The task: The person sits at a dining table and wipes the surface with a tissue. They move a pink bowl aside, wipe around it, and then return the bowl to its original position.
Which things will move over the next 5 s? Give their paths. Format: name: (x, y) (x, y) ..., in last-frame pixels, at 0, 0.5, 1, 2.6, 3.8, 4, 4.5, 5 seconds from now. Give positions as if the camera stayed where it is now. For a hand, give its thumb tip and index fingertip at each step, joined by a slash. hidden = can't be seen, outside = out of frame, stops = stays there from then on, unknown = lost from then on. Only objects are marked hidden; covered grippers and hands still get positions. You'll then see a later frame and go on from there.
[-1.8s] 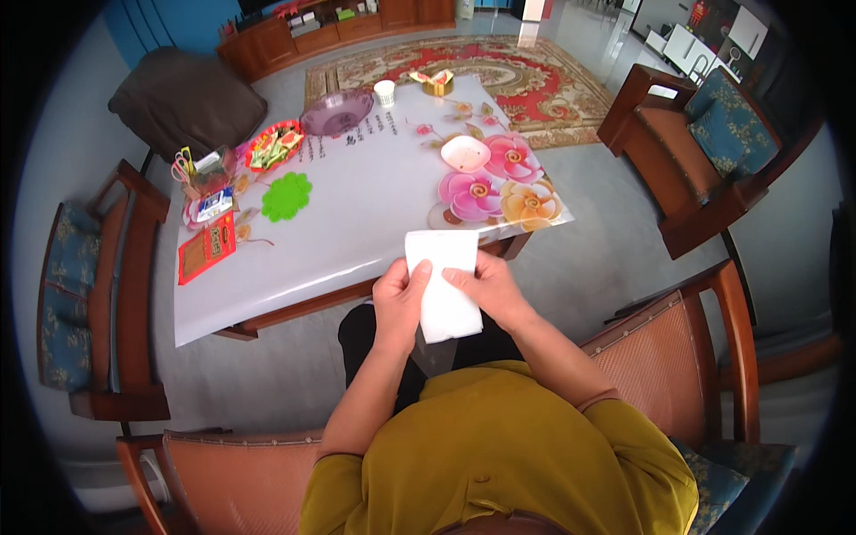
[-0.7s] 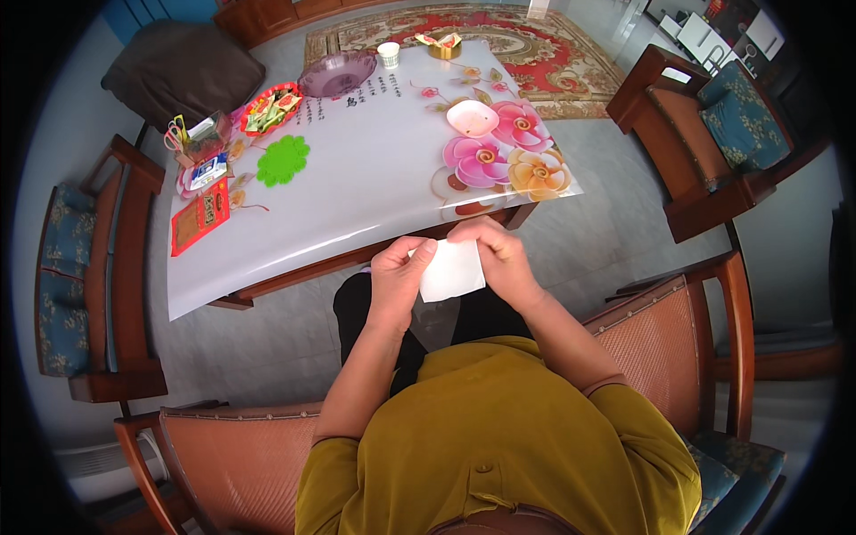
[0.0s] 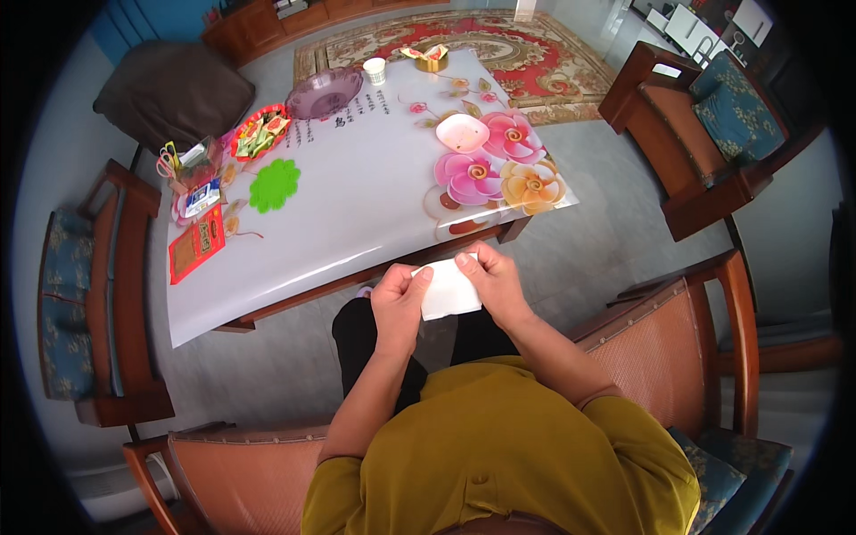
white folded tissue: (448, 289) (499, 248) (534, 208) (448, 95) (310, 153) (326, 203) (354, 199) (356, 218)
pink bowl: (461, 132) (461, 132) (463, 139) (291, 178) (254, 206) (247, 213) (230, 225) (220, 240)
left hand: (426, 272)/(427, 276) (433, 199)/(433, 202) (441, 147)/(428, 137) (278, 215)/(276, 214) (246, 245)/(248, 243) (241, 251)/(244, 249) (228, 263)/(230, 261) (220, 277)/(222, 275)
right hand: (457, 262)/(455, 263) (509, 242)/(502, 238) (545, 203)/(541, 201) (442, 104)/(442, 104) (317, 154)/(317, 155) (329, 196)/(327, 199) (355, 196)/(355, 198) (358, 216)/(354, 220)

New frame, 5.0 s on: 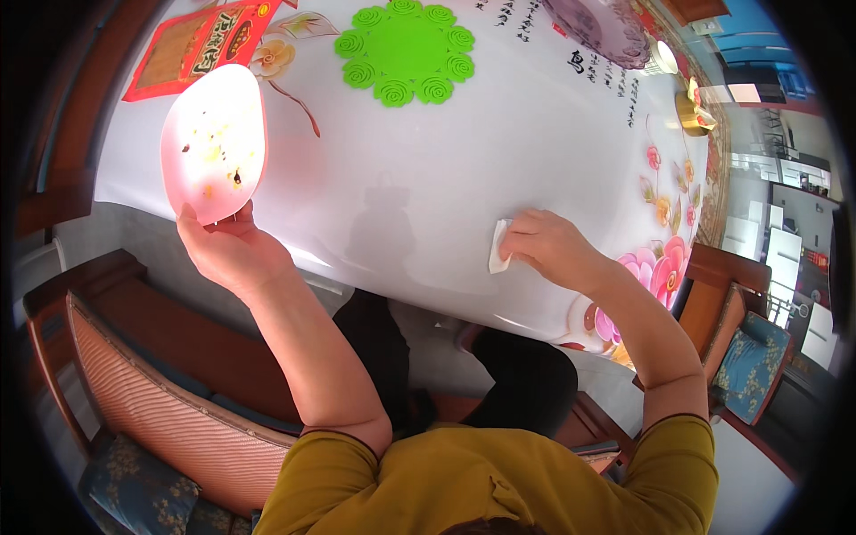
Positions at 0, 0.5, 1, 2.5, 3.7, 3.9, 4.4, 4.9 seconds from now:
white folded tissue: (500, 246) (491, 270) (544, 241) (630, 217) (644, 309) (641, 330) (629, 331) (610, 301)
pink bowl: (214, 144) (240, 129) (307, 110) (446, 114) (492, 125) stops
left hand: (185, 205)/(195, 179) (209, 183)/(221, 161) (266, 158)/(274, 132) (415, 129)/(411, 115) (458, 133)/(451, 114) (456, 132)/(449, 114) (454, 132)/(449, 114) (446, 131)/(447, 117)
right hand: (504, 245)/(497, 249) (505, 278)/(499, 281) (555, 247)/(552, 247) (637, 234)/(639, 228) (643, 320)/(646, 316) (635, 335)/(636, 336) (620, 331)/(622, 332) (614, 299)/(610, 305)

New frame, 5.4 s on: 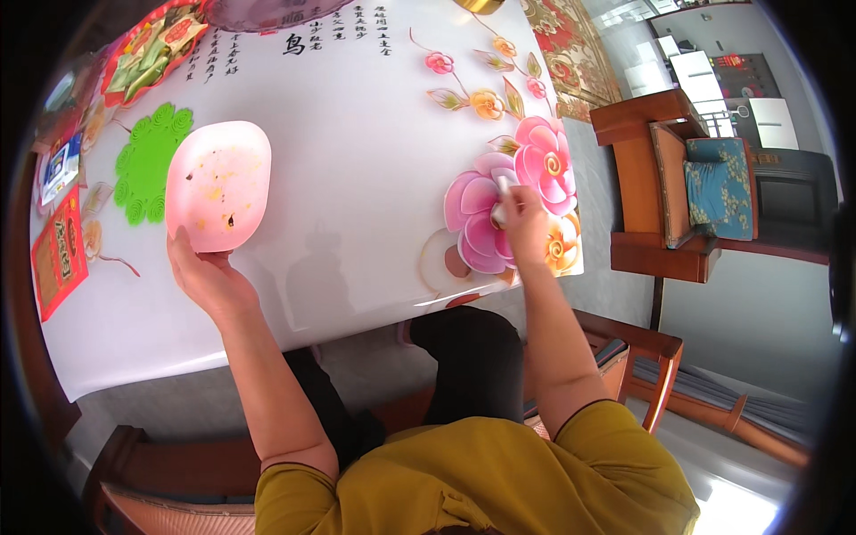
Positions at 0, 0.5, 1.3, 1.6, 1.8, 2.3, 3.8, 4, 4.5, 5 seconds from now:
white folded tissue: (503, 198) (485, 164) (380, 150) (334, 232) (461, 147) (478, 191) (388, 215) (344, 219) (297, 280) (371, 257)
pink bowl: (218, 186) (215, 188) (180, 202) (175, 204) (169, 210) (186, 210) (382, 346) stops
left hand: (178, 227)/(185, 204) (177, 226)/(184, 203) (155, 244)/(161, 221) (152, 243)/(159, 222) (148, 250)/(155, 228) (168, 245)/(172, 222) (372, 362)/(361, 336) (370, 360)/(357, 333) stops
right hand: (498, 196)/(499, 198) (470, 174)/(473, 169) (379, 166)/(376, 158) (353, 226)/(346, 224) (452, 164)/(450, 157) (464, 200)/(465, 193) (391, 222)/(389, 213) (361, 229)/(357, 222) (318, 284)/(312, 285) (385, 266)/(380, 261)

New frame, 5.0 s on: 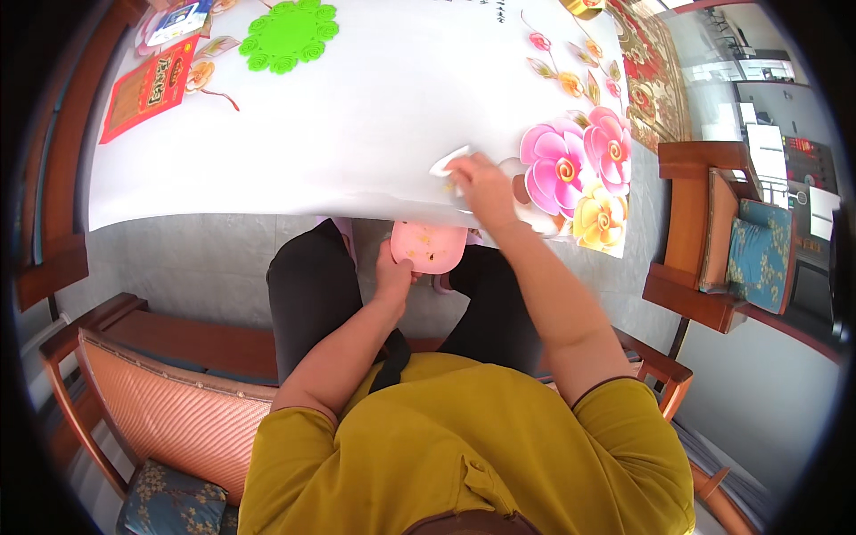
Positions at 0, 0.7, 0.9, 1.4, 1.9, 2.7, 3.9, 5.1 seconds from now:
white folded tissue: (449, 163) (424, 241) (482, 229) (541, 223) (531, 248) (553, 318) (537, 328) (508, 249)
pink bowl: (428, 243) (410, 246) (430, 264) (373, 186) (326, 142) stops
left hand: (410, 264)/(405, 240) (404, 265)/(401, 243) (408, 287)/(405, 264) (354, 216)/(350, 195) (305, 166)/(282, 159) (534, 301)/(535, 290) (535, 301)/(547, 286) (508, 224)/(505, 222)
right hand: (459, 174)/(456, 169) (439, 240)/(437, 235) (484, 229)/(480, 225) (562, 223)/(555, 213) (558, 247)/(549, 234) (612, 322)/(615, 281) (579, 302)/(572, 301) (526, 242)/(512, 226)

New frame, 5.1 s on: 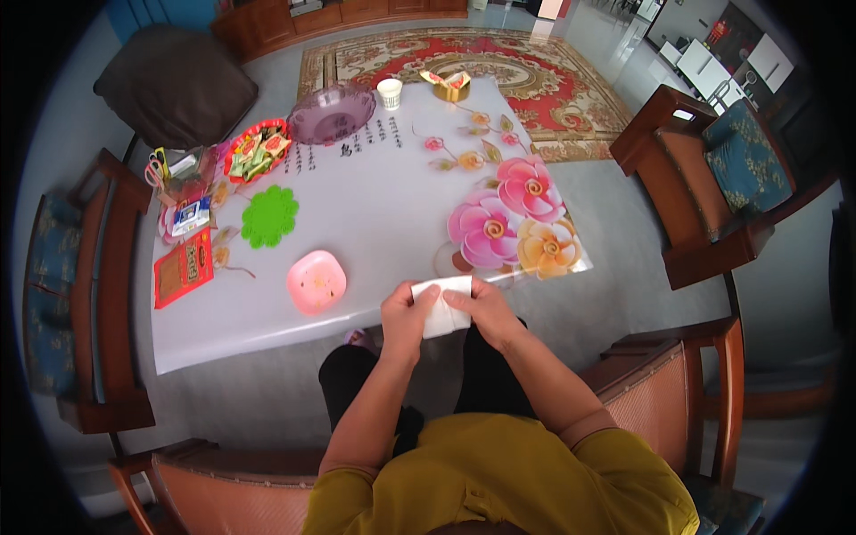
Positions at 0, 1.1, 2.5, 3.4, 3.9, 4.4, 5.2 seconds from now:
white folded tissue: (443, 305) (483, 190) (459, 188) (517, 138) (563, 238) (526, 215) (342, 169)
pink bowl: (317, 282) (317, 282) (317, 282) (317, 282) (317, 282) (317, 282) (331, 305)
left hand: (431, 287)/(433, 288) (372, 251)/(371, 247) (366, 254)/(366, 250) (365, 255)/(365, 249) (366, 251)/(365, 246) (370, 253)/(369, 247) (296, 296)/(293, 292)
right hand: (448, 294)/(442, 288) (490, 189)/(490, 184) (467, 200)/(465, 197) (520, 135)/(522, 135) (567, 232)/(568, 232) (522, 217)/(524, 217) (355, 168)/(354, 169)

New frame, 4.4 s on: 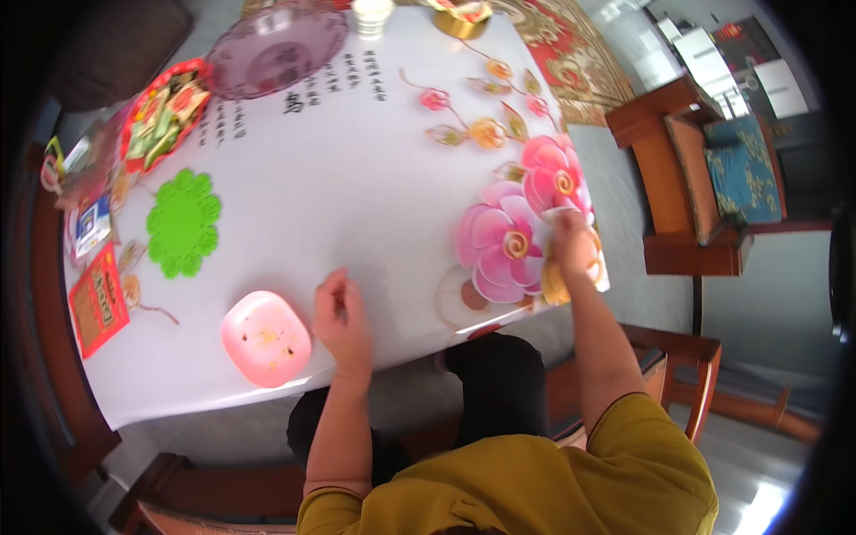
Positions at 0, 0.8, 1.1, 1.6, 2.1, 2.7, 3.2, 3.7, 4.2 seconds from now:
white folded tissue: (550, 219) (291, 128) (426, 150) (419, 212) (162, 347) (233, 372) (248, 206) (353, 231) (393, 156)
pink bowl: (266, 338) (271, 342) (207, 341) (136, 393) (127, 426) (126, 420) (134, 383) (138, 368) (144, 354)
left hand: (343, 287)/(339, 275) (240, 343)/(234, 336) (178, 354)/(184, 342) (141, 424)/(140, 405) (144, 457)/(141, 440) (143, 449)/(135, 428) (143, 421)/(139, 400) (142, 405)/(141, 385) (144, 391)/(146, 371)
right hand: (546, 222)/(545, 221) (311, 128)/(308, 128) (419, 155)/(418, 154) (411, 219)/(413, 216) (175, 343)/(172, 342) (252, 374)/(243, 374) (264, 204)/(265, 203) (370, 230)/(367, 226) (411, 167)/(410, 163)

